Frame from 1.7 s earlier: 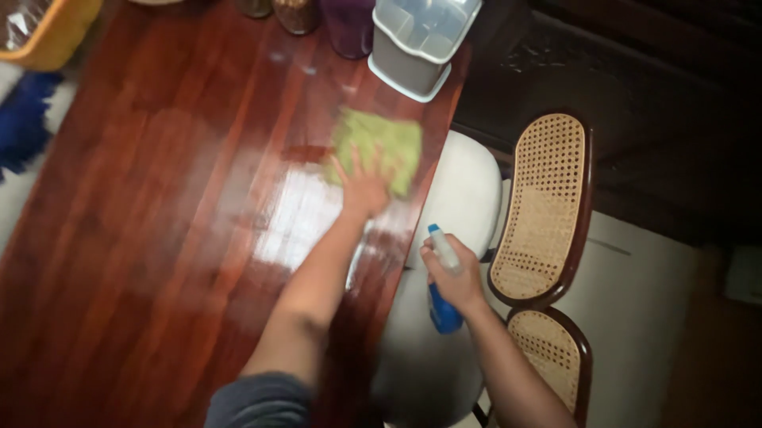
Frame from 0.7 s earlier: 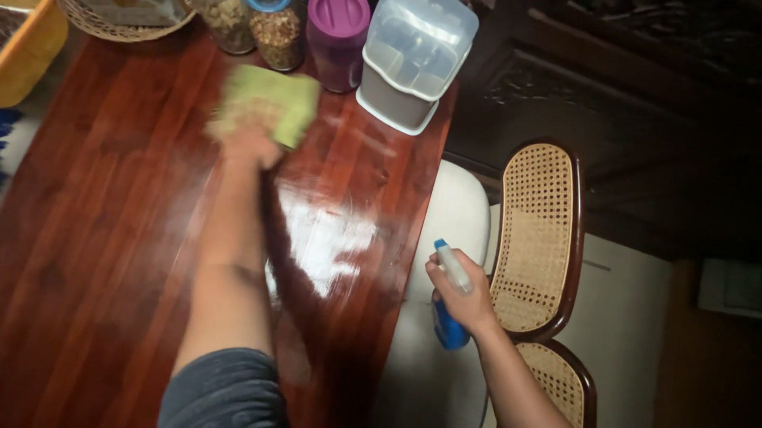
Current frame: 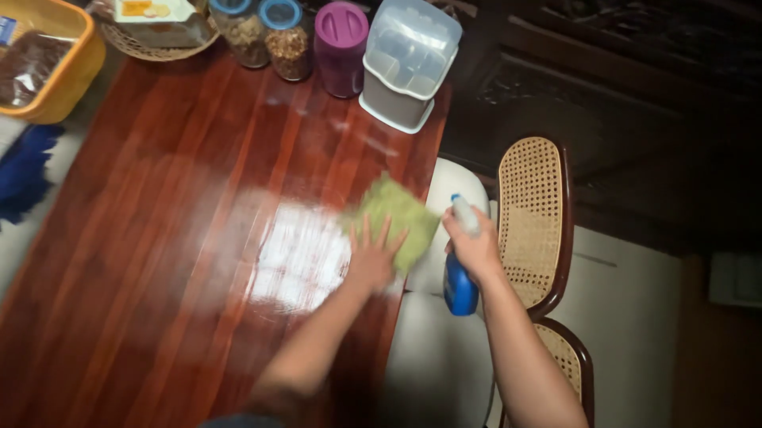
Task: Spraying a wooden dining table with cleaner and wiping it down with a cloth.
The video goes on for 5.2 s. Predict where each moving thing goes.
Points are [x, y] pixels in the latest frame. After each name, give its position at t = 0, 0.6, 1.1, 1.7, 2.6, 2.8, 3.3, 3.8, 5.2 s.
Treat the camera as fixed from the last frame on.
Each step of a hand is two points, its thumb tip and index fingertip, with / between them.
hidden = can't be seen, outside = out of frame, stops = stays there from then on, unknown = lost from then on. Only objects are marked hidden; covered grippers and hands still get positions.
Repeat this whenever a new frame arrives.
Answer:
green cleaning cloth: [393, 222] outside outside outside outside outside outside [8, 366] [158, 156]
blue spray bottle: [462, 266] [433, 426] outside outside outside outside outside outside outside
left hand: [391, 267]/[406, 230] outside outside outside outside outside outside [10, 385]/[62, 356] [144, 176]/[186, 169]
right hand: [445, 216]/[446, 216] [382, 392]/[385, 381] outside outside outside outside outside outside [35, 243]/[50, 250]

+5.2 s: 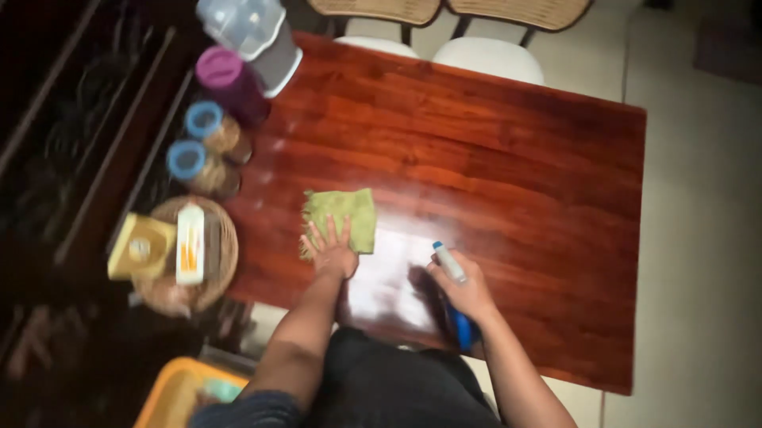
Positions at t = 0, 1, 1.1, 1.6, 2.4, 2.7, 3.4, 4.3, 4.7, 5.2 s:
green cleaning cloth: [339, 221] [366, 82] [411, 117] [339, 245] [310, 241] stops
blue spray bottle: [457, 304] [381, 214] [381, 211] [381, 220] [402, 272] [416, 280] [373, 272] [252, 203] [235, 200] [267, 198]
round wicker basket with food packs: [183, 256] [183, 256] [183, 256] [183, 256] [205, 234] [251, 242] [346, 163] stops
blue-lidded jar of pale snacks: [204, 169] [204, 169] [204, 169] [204, 169] [204, 169] [204, 169] [204, 169] [219, 171] [204, 167] [230, 167]
left hand: [348, 250]/[345, 215] [371, 107]/[371, 104] [388, 145]/[393, 138] [346, 289]/[358, 273] [222, 278]/[182, 284] [258, 301]/[217, 282] [336, 216]/[324, 195] [171, 104]/[188, 114] [136, 97]/[179, 109] [163, 100]/[200, 110]
right hand: [431, 268]/[434, 266] [367, 192]/[374, 189] [365, 190]/[373, 187] [352, 206]/[356, 199] [362, 260]/[363, 249] [378, 265]/[380, 255] [337, 260]/[340, 251] [213, 179]/[227, 177] [194, 174]/[208, 170] [237, 169]/[250, 167]

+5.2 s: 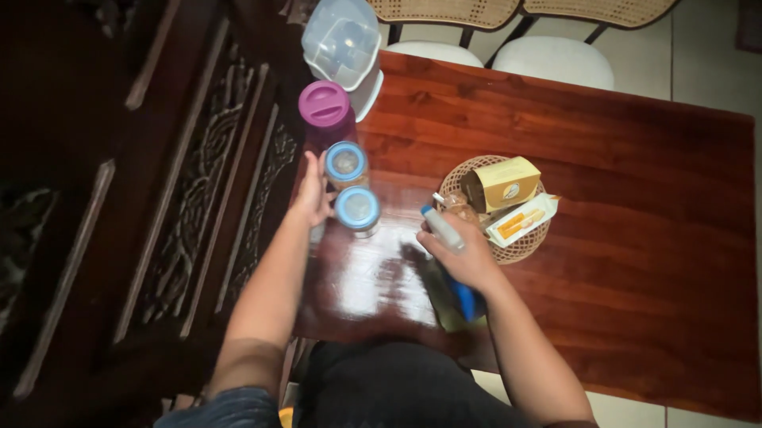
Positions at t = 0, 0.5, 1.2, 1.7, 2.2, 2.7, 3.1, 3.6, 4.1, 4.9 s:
green cleaning cloth: [448, 297] [448, 297] [448, 297] [448, 297] [448, 297] [448, 297] [448, 297] [440, 293] [435, 306] [327, 330]
blue spray bottle: [454, 269] [457, 279] [469, 284] [478, 282] [479, 275] [474, 270] [477, 265] [501, 313] [457, 351] [442, 288]
blue-lidded jar of pale snacks: [358, 212] [415, 208] [423, 215] stops
blue-lidded jar of brown snacks: [346, 168] [414, 149] [435, 159] stops
purple lidded canister: [327, 114] [327, 114] [381, 128] [448, 111] [462, 123] stops
cutlery holder with clear lid: [344, 53] [344, 53] [344, 53] [344, 53] [366, 68] [450, 71] [446, 62] stops
left hand: [307, 151]/[326, 153] [383, 149]/[391, 146] [401, 142]/[368, 97] [448, 113]/[425, 83] [379, 58]/[335, 28] [465, 61]/[429, 26] [425, 63]/[402, 43] [487, 315]/[488, 287] [475, 347]/[465, 315] [363, 328]/[325, 318]
right hand: [421, 237]/[427, 232] [427, 244]/[433, 240] [436, 259]/[440, 257] [447, 254]/[453, 250] [446, 250]/[450, 244] [443, 244]/[448, 241] [447, 238]/[452, 231] [457, 287]/[459, 273] [413, 344]/[417, 332] [406, 247]/[417, 245]

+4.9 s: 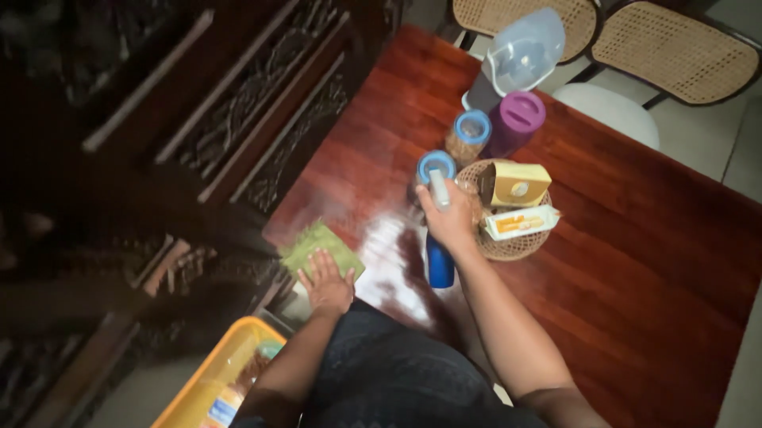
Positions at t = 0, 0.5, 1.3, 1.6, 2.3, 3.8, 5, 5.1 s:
green cleaning cloth: [321, 258] [295, 164] [283, 189] [259, 187] [349, 45] [372, 277] [424, 322] [424, 322]
blue spray bottle: [439, 238] [403, 186] [357, 153] [360, 174] [378, 143] [452, 325] [451, 321] [447, 320]
blue-lidded jar of pale snacks: [433, 174] [433, 174] [433, 174] [433, 174] [433, 174] [433, 174] [311, 172] [296, 182]
left hand: [353, 270]/[323, 249] [335, 168]/[296, 152] [316, 240]/[317, 200] [304, 213]/[284, 182] [390, 82]/[380, 50] [416, 308]/[409, 275] [328, 191]/[303, 144] [314, 201]/[290, 157]
right hand: [420, 190]/[430, 194] [389, 148]/[398, 153] [339, 133]/[346, 132] [338, 152]/[346, 152] [366, 126]/[373, 126] [417, 295]/[425, 290] [427, 280]/[437, 279] [423, 279]/[431, 275]

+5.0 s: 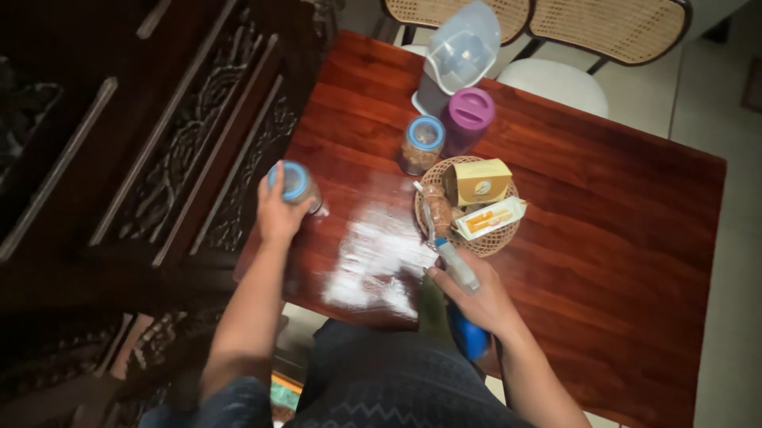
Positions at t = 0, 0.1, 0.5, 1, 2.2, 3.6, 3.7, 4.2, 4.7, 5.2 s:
blue spray bottle: [464, 307] [461, 306] [455, 308] [467, 304] [469, 291] [478, 284] [477, 283] [481, 279] [481, 277] [475, 280]
blue-lidded jar of pale snacks: [296, 189] [284, 201] [298, 234] [316, 152] [318, 126] stops
blue-lidded jar of brown snacks: [423, 144] [423, 144] [423, 144] [423, 144] [398, 153] [403, 158] stops
purple lidded canister: [467, 119] [467, 119] [467, 119] [467, 119] [467, 119] [467, 119] [467, 119] [467, 119] [423, 116] [356, 94]
cutlery holder with clear lid: [457, 57] [457, 57] [457, 57] [457, 57] [457, 57] [361, 50] [360, 48] [368, 35] stops
left hand: [313, 204]/[279, 161] [302, 216]/[269, 178] [313, 247]/[289, 212] [330, 170]/[314, 129] [404, 165]/[403, 127] [379, 57]/[333, 7] [377, 56]/[331, 7] [484, 136]/[496, 75] [434, 137]/[439, 81] [378, 97]/[337, 59]
right hand: [434, 273]/[442, 269] [430, 272]/[436, 266] [423, 276]/[430, 272] [437, 272]/[445, 269] [442, 255]/[447, 254] [448, 256]/[455, 252] [447, 256]/[453, 252] [449, 254]/[457, 251] [453, 250]/[457, 248] [446, 253]/[452, 248]

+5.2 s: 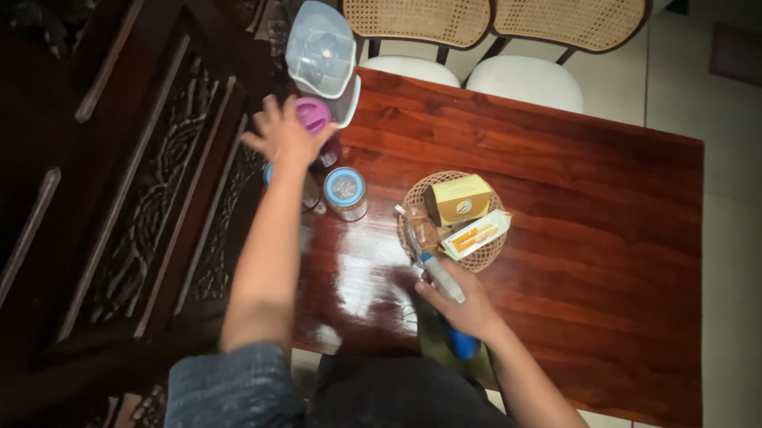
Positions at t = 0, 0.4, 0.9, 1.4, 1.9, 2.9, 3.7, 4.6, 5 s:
green cleaning cloth: [441, 339] [441, 339] [441, 339] [441, 339] [441, 339] [441, 339] [441, 351] [421, 357] [391, 360]
blue spray bottle: [454, 311] [458, 314] [457, 318] [461, 322] [473, 328] [465, 370] [521, 376] [529, 381] [585, 365]
round wicker basket with food packs: [454, 222] [454, 222] [454, 222] [454, 222] [454, 222] [269, 278] [254, 289] stops
blue-lidded jar of brown snacks: [346, 194] [335, 186] [324, 175] [328, 171] [317, 182] stops
purple lidded canister: [316, 128] [299, 128] stops
left hand: [336, 130]/[290, 97] [352, 210]/[330, 160] [337, 196]/[321, 149] [344, 187]/[319, 144] [375, 216]/[358, 199] [252, 302]/[250, 297] [439, 378]/[438, 342] [429, 399]/[442, 346] [394, 399]/[406, 355]
right hand: [421, 287]/[427, 280] [427, 284]/[434, 278] [427, 288]/[433, 284] [430, 294]/[437, 291] [443, 298]/[450, 294] [425, 352]/[430, 342] [496, 332]/[498, 329] [502, 337]/[507, 330] [580, 312]/[586, 314]

